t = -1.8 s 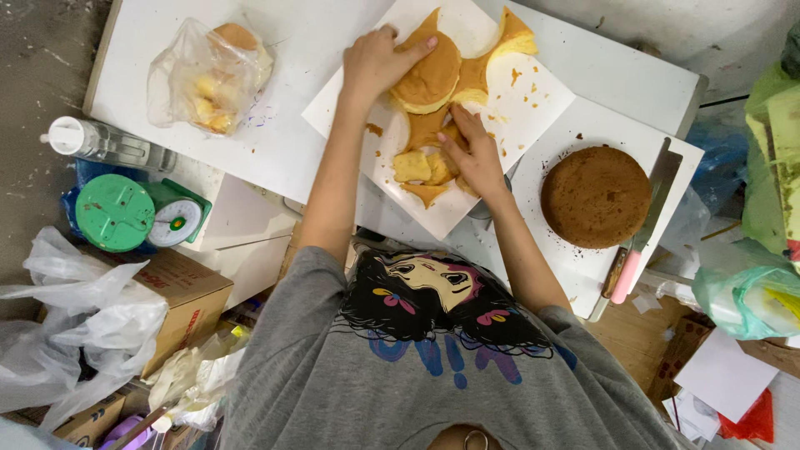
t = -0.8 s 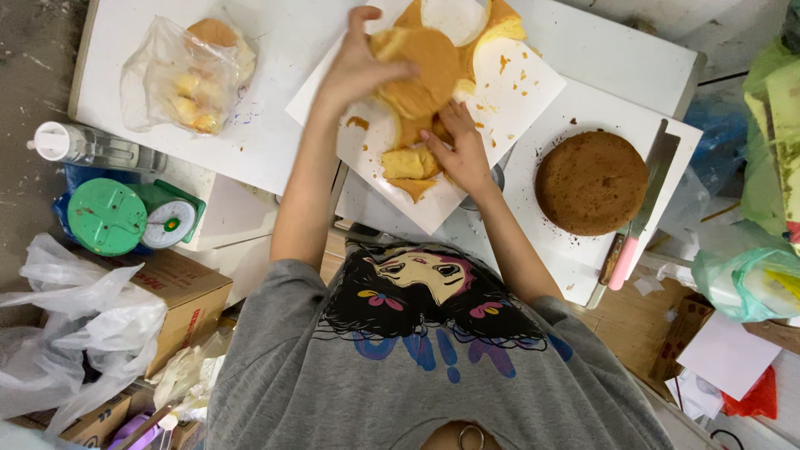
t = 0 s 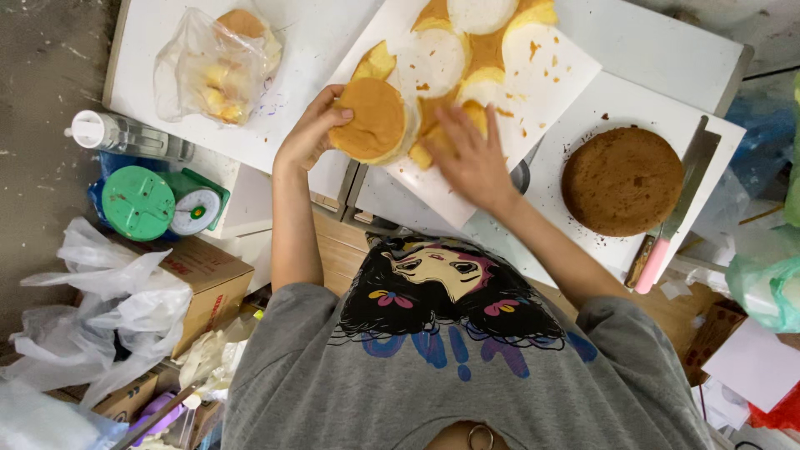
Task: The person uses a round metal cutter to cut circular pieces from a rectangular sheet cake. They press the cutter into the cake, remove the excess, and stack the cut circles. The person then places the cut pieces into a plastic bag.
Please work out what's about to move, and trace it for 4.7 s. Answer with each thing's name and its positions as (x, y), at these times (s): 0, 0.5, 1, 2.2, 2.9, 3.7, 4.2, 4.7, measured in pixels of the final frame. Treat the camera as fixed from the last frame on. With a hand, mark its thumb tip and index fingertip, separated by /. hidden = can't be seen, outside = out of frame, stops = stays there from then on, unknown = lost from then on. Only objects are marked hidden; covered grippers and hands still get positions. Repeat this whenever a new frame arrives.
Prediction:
brown-topped round cake slice: (370, 119) (368, 111) (378, 96) (386, 108) (381, 92) (381, 88) stops
white board with cake scraps: (460, 81) (446, 59) (439, 50) stops
long wooden-handled knife: (671, 206) (671, 206) (671, 206) (554, 186) (405, 120) (402, 163) (377, 123) (354, 99)
left hand: (346, 110)/(353, 91) (347, 103)/(356, 77) (365, 82)/(359, 57) (395, 105)/(383, 47) (388, 106)/(371, 53) (395, 108)/(374, 55) (394, 100)/(379, 48) (395, 103)/(378, 55)
right hand: (442, 160)/(426, 138) (445, 123)/(435, 96) (597, 199)/(611, 185) (544, 222)/(554, 196) (426, 192)/(425, 162) (422, 219)/(420, 192) (407, 189)/(405, 164) (394, 162)/(388, 140)

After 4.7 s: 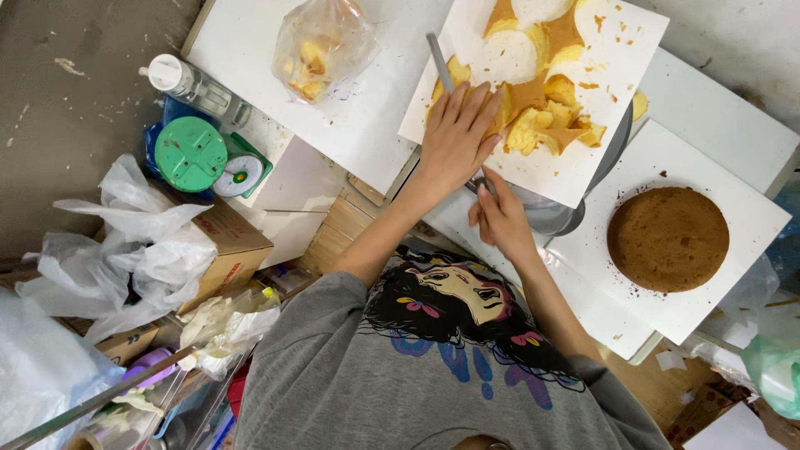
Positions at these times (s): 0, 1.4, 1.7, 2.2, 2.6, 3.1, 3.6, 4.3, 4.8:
brown-topped round cake slice: (492, 115) (490, 118) (492, 119) (472, 110) (372, 86) (446, 139) (603, 187) (620, 242) (507, 175)
yellow round cake slice: hidden hidden hidden hidden (474, 123) (474, 123) (525, 165) (494, 93) (475, 97)
long wooden-handled knife: (460, 125) (458, 173) (431, 150) (562, 204) (683, 97) (649, 113) (653, 152) stops
left hand: (497, 136)/(497, 89) (499, 140)/(500, 95) (500, 141)/(503, 93) (480, 137)/(469, 58) (337, 79)/(384, 56) (430, 142)/(430, 119) (519, 194)/(533, 125) (469, 81)/(489, 82) (457, 102)/(454, 64)
right hand: (482, 192)/(477, 169) (487, 225)/(474, 206) (475, 210)/(460, 197) (641, 265)/(633, 238) (639, 183)/(656, 166) (600, 188)/(612, 171) (598, 210)/(612, 198) (616, 260)/(628, 248) (505, 203)/(506, 183)

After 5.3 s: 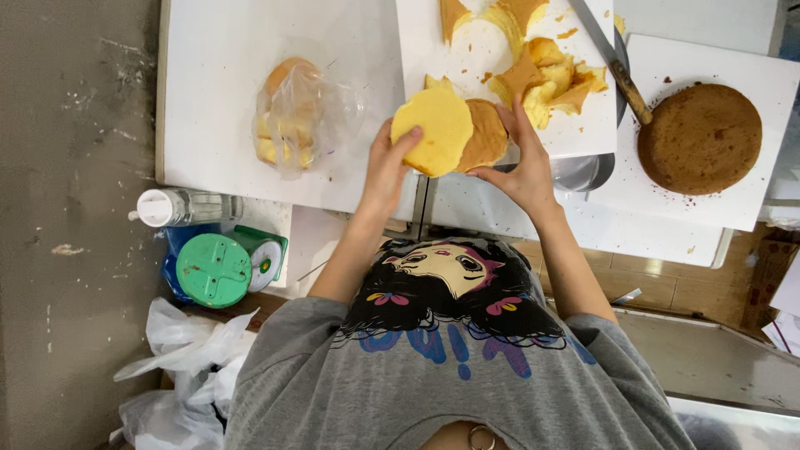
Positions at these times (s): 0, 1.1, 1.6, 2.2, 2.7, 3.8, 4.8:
brown-topped round cake slice: (482, 134) (593, 128) (496, 119) (231, 120) (288, 162) (281, 104) hidden
yellow round cake slice: (431, 130) (486, 140) (469, 153) stops
clear plastic bag of cake pieces: (304, 115) (304, 115) (304, 103) (280, 140) (294, 118) (294, 126) (294, 126)
left hand: (413, 127)/(412, 111) (482, 128)/(469, 104) (322, 122)/(313, 108) (268, 130)/(273, 105) (272, 161)/(278, 118) (297, 147)/(231, 90) (661, 346)/(728, 332)
right hand: (467, 177)/(520, 94) (567, 160)/(620, 123) (530, 153)/(523, 104) (341, 96)/(289, 77) (357, 121)/(339, 128) (435, 201)/(428, 194) (638, 395)/(637, 384)

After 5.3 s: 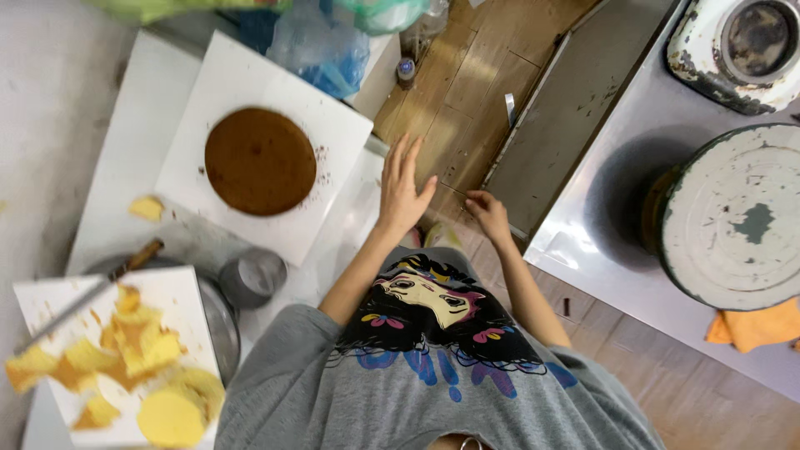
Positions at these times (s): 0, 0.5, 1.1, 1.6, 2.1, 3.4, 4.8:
pink-handled spatula: hidden hidden hidden hidden (502, 155) (550, 118) (286, 311)
left hand: (433, 176)/(415, 135) (498, 122)/(489, 87) (510, 153)/(504, 110) (580, 144)/(578, 91) (601, 164)/(607, 117) (498, 196)/(477, 180) (297, 273)/(287, 253)
right hand: (469, 201)/(471, 193) (456, 184)/(465, 186) (478, 158)/(478, 160) (482, 155)/(478, 162) (511, 140)/(502, 149) (512, 168)/(516, 164) (356, 155)/(353, 122)

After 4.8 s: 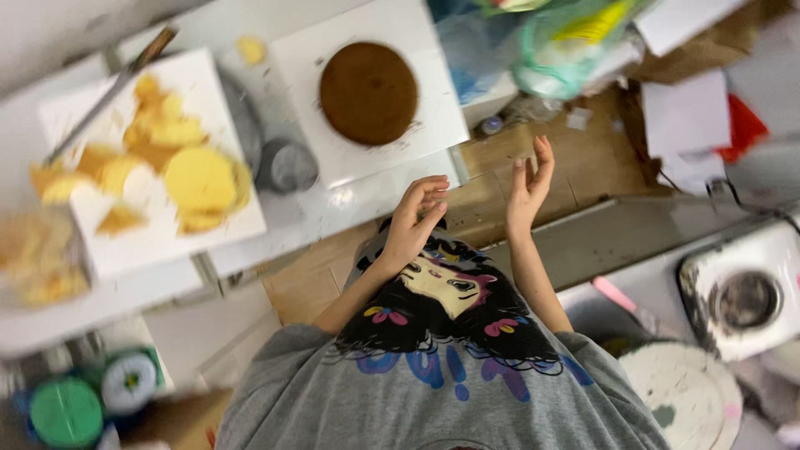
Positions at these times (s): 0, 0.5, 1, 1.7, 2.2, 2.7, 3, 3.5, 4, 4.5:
small yellow cake scrap: (251, 50) hidden hidden outside (132, 90) stops
wedge-shaped cake scrap: (200, 221) (200, 221) (200, 221) (200, 221) (250, 176) (176, 154) (96, 158) stops
left hand: (443, 203)/(445, 185) (278, 212)/(273, 196) (165, 232)/(165, 219) (149, 210)/(135, 198) (154, 180)/(118, 155) (110, 160)/(78, 139) (130, 181)/(98, 163) (233, 110)/(212, 87) (272, 95)/(254, 75) (285, 80)/(265, 53)
right hand: (519, 161)/(536, 142) (333, 135)/(324, 120) (229, 50)/(209, 28) outside (117, 79)/(94, 49) (227, 116)/(227, 95) (278, 85)/(281, 80) outside unknown

